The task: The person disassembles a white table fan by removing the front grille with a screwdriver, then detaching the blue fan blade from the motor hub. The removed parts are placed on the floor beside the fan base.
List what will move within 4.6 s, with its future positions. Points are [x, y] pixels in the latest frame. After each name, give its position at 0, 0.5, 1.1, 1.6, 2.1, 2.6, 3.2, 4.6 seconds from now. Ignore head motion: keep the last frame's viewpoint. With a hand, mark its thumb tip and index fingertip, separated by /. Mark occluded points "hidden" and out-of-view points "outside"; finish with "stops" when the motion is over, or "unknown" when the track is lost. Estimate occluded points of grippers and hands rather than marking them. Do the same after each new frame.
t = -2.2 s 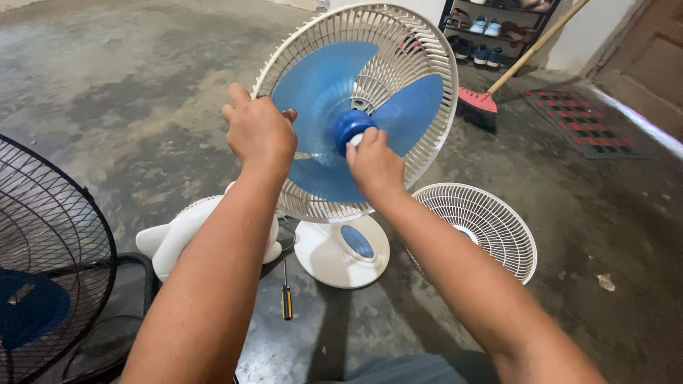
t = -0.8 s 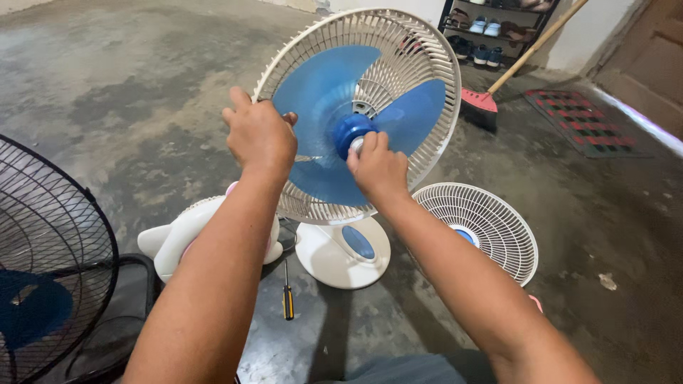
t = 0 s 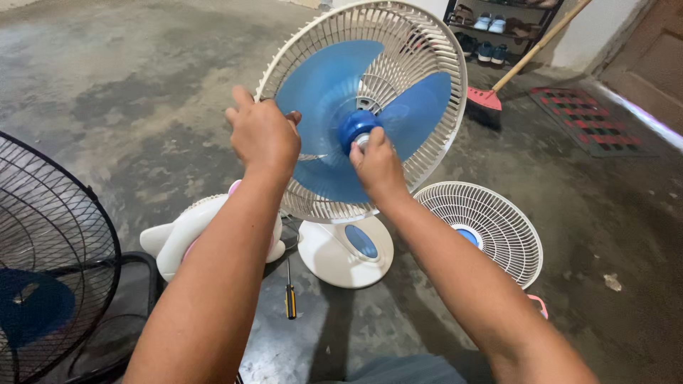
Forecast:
white blade cap nut: [363, 141] [363, 144] [365, 142] [365, 143] [366, 145] [363, 146] [360, 152] [350, 131]
left hand: [298, 117]/[276, 123] [298, 115]/[276, 118] [301, 116]/[279, 121] [299, 118]/[278, 121] [298, 119]/[277, 127] [299, 121]/[277, 126] [289, 130]/[268, 130] [245, 156]/[243, 157]
right hand: [353, 140]/[373, 136] [371, 137]/[365, 158] [355, 140]/[375, 145] [375, 140]/[357, 156] [355, 161]/[351, 135] [356, 157]/[366, 145] [394, 142]/[409, 142] [455, 134]/[455, 134]

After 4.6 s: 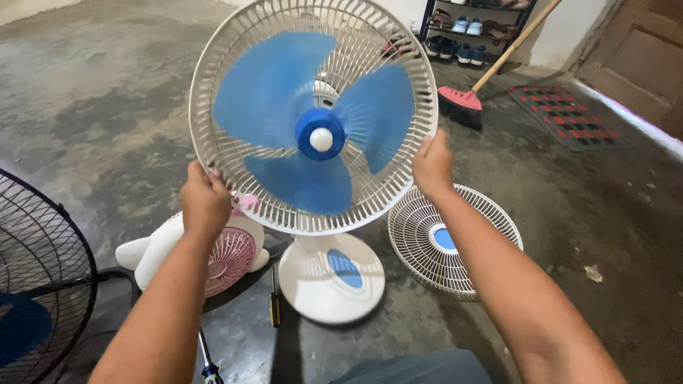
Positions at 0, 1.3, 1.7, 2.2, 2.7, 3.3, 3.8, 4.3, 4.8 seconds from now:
white table fan: [318, 169] [323, 199] [339, 195] [349, 207] [350, 217] [345, 223] [346, 220] [343, 223] [359, 226]
blue three-bladed fan propeller: [320, 133] [323, 148] [343, 144] [358, 155] [359, 178] [356, 186] [356, 182] [352, 183] [376, 187]
white blade cap nut: [321, 139] [323, 148] [343, 141] [357, 150] [358, 172] [355, 180] [355, 176] [350, 176] [376, 181]
left hand: [215, 169]/[214, 170] [223, 174]/[225, 176] [282, 208]/[281, 206] [287, 196]/[289, 181] [297, 208]/[293, 192] [309, 223]/[300, 204] [329, 253]/[317, 230] [330, 270]/[313, 241] [343, 279]/[331, 251]
right hand: [427, 137]/[427, 136] [427, 165]/[430, 145] [441, 166]/[443, 144] [440, 194]/[446, 171] [428, 215]/[430, 197] [417, 216]/[422, 200] [405, 215]/[420, 206] [384, 233]/[391, 219] [355, 239]/[364, 236]

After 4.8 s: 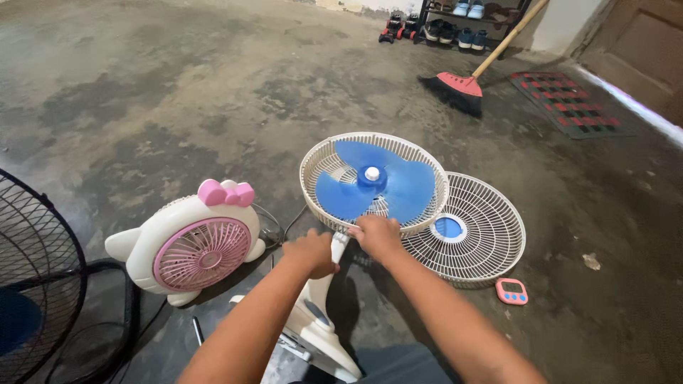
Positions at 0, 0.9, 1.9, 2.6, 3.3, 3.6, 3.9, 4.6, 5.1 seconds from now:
white table fan: [354, 219] [350, 215] [352, 209] [343, 233] [338, 235] stops
blue three-bladed fan propeller: [371, 179] [367, 179] [377, 181] [370, 209] [361, 206] stops
white blade cap nut: [371, 173] [367, 172] [377, 176] [372, 205] [363, 202] stops
left hand: [337, 272]/[325, 243] [311, 237]/[302, 214] [318, 203]/[301, 194] [297, 217]/[291, 186] [335, 222]/[335, 194] [360, 247]/[343, 215] [346, 247]/[347, 217] stops
right hand: [350, 231]/[359, 228] [361, 240]/[378, 239] [329, 221]/[342, 228] [305, 248]/[302, 239] [360, 214]/[367, 197] [357, 210]/[368, 201] [354, 206]/[366, 202] [356, 208]/[366, 202] [354, 207]/[370, 197]

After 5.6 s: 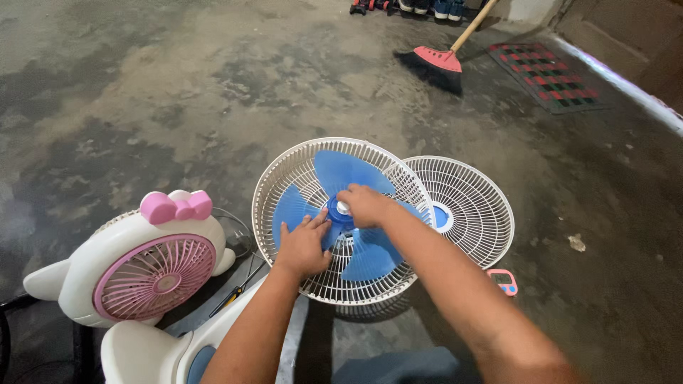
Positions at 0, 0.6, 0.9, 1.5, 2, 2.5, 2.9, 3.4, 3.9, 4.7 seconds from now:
right hand: [350, 215]/[339, 200] [334, 205]/[353, 205] [333, 204]/[354, 207] [351, 214]/[347, 202] [338, 208]/[353, 200] [345, 216]/[342, 199] [341, 211]/[355, 201] [344, 195]/[359, 206] [351, 214]/[344, 201] [339, 196]/[358, 195]

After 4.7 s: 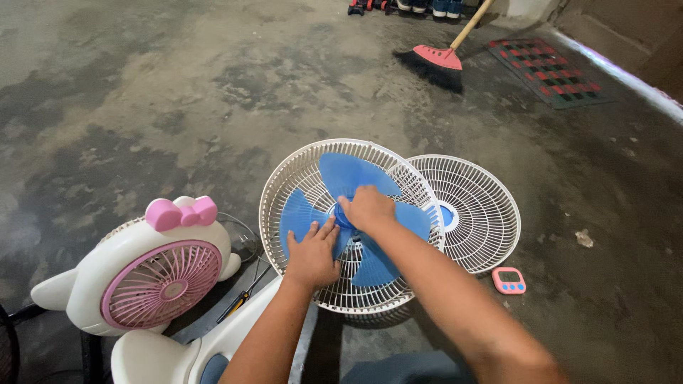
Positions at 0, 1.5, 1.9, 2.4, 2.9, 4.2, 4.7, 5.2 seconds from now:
white blade cap nut: hidden [347, 209] [348, 209] [349, 209] [351, 210] [380, 202] [432, 208] [474, 225]
left hand: [332, 265]/[334, 226] [332, 264]/[333, 224] [331, 263]/[333, 224] [328, 267]/[333, 225] [332, 264]/[333, 224] [340, 264]/[334, 224] [356, 262]/[338, 225] [435, 245]/[422, 210]
right hand: [342, 199]/[361, 198] [348, 218]/[344, 202] [349, 217]/[347, 204] [351, 202]/[355, 202] [358, 223]/[339, 204] [375, 206]/[378, 191] [426, 211]/[432, 197] [470, 229]/[474, 217]

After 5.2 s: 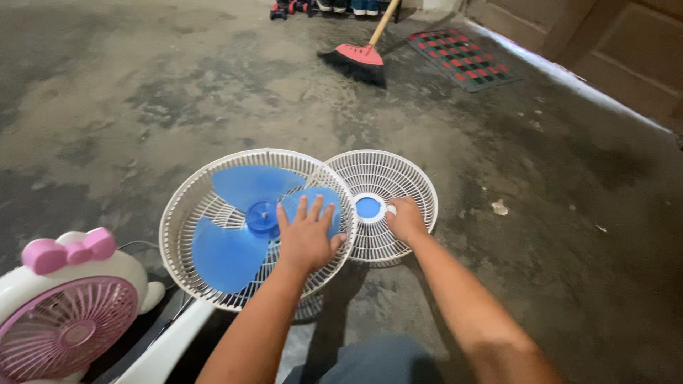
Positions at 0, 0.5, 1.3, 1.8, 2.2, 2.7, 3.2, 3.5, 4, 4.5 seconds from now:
left hand: [343, 236]/[329, 205] [379, 242]/[370, 207] [329, 225]/[312, 199] [258, 265]/[234, 229] [242, 249]/[244, 232] [241, 251]/[244, 231] [261, 242]/[253, 202] [258, 249]/[273, 202] [265, 244]/[277, 207] [268, 240]/[274, 207]
right hand: [387, 214]/[391, 202] [401, 217]/[408, 197] [333, 209]/[339, 181] [276, 245]/[272, 199] [269, 238]/[270, 197] [267, 236]/[272, 199] [269, 237]/[274, 200] [290, 210]/[285, 209] [301, 216]/[296, 189] [339, 201]/[339, 186]

